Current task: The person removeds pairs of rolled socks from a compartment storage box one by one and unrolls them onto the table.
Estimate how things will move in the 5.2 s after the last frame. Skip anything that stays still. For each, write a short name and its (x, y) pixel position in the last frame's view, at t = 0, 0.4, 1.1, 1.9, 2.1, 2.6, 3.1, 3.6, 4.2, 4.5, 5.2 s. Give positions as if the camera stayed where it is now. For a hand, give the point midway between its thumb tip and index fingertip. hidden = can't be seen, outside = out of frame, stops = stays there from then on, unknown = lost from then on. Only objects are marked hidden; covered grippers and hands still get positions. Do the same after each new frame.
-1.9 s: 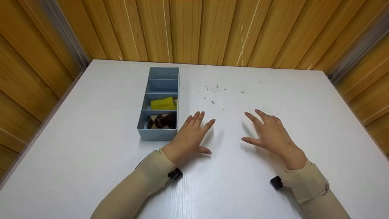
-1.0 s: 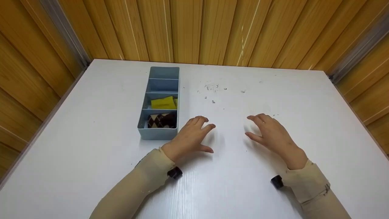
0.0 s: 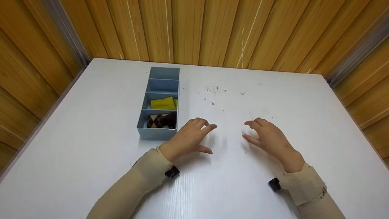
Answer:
left hand: (218, 142) (216, 140) (202, 132) (168, 122) (162, 121) (152, 122) stops
right hand: (248, 132) (248, 133) (246, 133) (245, 129) (245, 129) (233, 126) (221, 122) (204, 117) (187, 116) (176, 116) (167, 119)

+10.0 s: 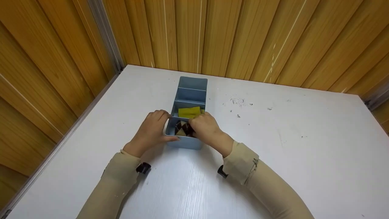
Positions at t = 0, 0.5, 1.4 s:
right hand: (197, 131) (196, 129) (200, 123)

